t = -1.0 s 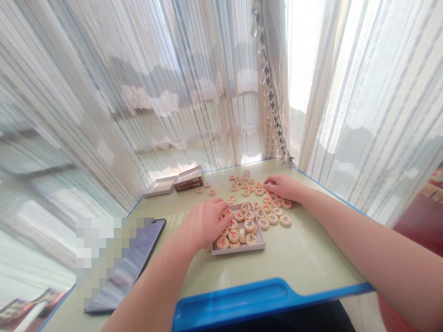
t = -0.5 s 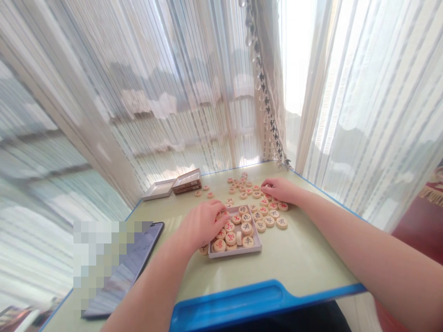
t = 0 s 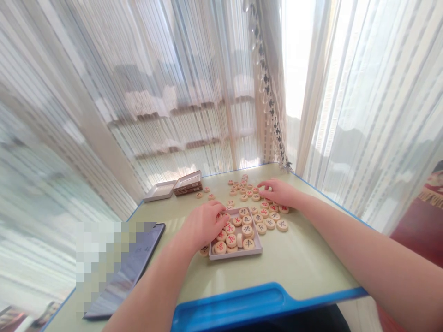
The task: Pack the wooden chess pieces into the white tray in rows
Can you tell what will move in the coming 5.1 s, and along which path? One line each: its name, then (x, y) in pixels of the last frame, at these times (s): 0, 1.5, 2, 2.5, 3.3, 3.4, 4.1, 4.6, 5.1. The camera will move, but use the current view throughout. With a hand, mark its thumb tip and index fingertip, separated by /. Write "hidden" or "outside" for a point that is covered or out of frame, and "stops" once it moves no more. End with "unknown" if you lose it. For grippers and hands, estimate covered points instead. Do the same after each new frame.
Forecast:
left hand: (228, 215)/(227, 214) (219, 209)/(224, 207) (223, 205)/(220, 218) (206, 210)/(217, 199) (231, 217)/(234, 212) (237, 224)/(236, 214) (244, 230)/(237, 215) (241, 235)/(238, 215) (236, 233)/(238, 215)

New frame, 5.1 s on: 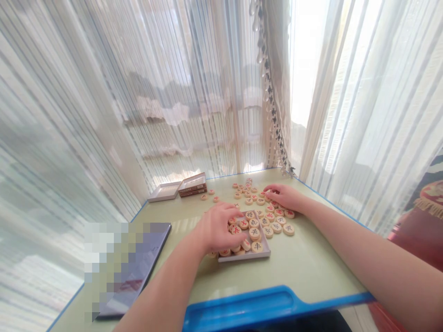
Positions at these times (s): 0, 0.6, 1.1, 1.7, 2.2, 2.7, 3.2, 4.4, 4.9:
round wooden chess piece with red character: (244, 223) (244, 223) (246, 224) (244, 223) (240, 220) (233, 215) (211, 196) hidden hidden
left hand: (244, 236)/(245, 219) (247, 235)/(247, 219) (246, 222)/(247, 232) (246, 221)/(248, 222) (247, 220)/(247, 220) (243, 215)/(243, 211) (215, 197)/(214, 192) (201, 201)/(204, 206) (210, 205)/(210, 209)
right hand: (266, 194)/(264, 194) (266, 194)/(265, 195) (266, 194)/(264, 195) (266, 194)/(264, 195) (266, 194)/(264, 195) (266, 194)/(264, 195) (270, 191)/(265, 192) (272, 189)/(281, 196) (272, 189)/(275, 187)

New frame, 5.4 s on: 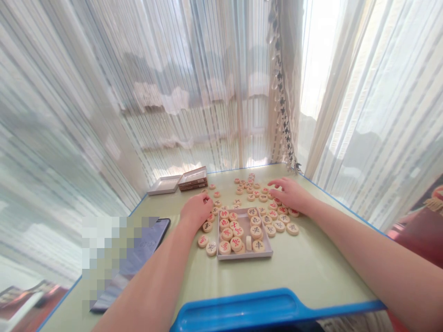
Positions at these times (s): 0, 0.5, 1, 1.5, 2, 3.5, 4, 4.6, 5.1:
round wooden chess piece with red character: hidden hidden hidden (218, 199) (238, 202) (265, 237) (259, 245) stops
left hand: (210, 199)/(210, 203) (203, 199)/(208, 197) (207, 205)/(206, 208) (219, 206)/(212, 209) (243, 202)/(237, 206) (239, 206)/(235, 218) (235, 204)/(227, 219) (202, 221)/(196, 227) (206, 242)/(191, 244)
right hand: (271, 189)/(268, 186) (270, 186)/(266, 184) (272, 184)/(267, 184) (264, 189)/(258, 186) (252, 213)/(245, 204) (265, 253)/(259, 244) (262, 246)/(257, 249) (259, 199)/(273, 209) (261, 194)/(268, 206)

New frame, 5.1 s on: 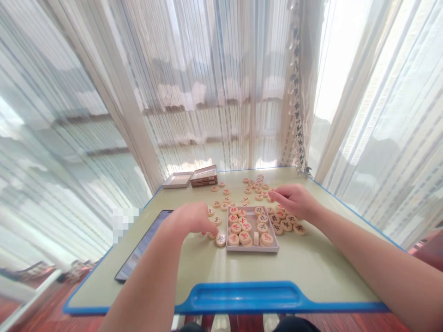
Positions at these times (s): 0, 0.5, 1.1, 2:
round wooden chess piece with red character: (212, 233) (214, 231) (238, 194) (246, 196)
left hand: (217, 233)/(203, 234) (216, 227)/(205, 226) (238, 197)/(232, 202) (243, 205)/(242, 199)
right hand: (271, 193)/(277, 206) (270, 193)/(277, 206) (270, 193)/(274, 202) (244, 200)/(241, 197)

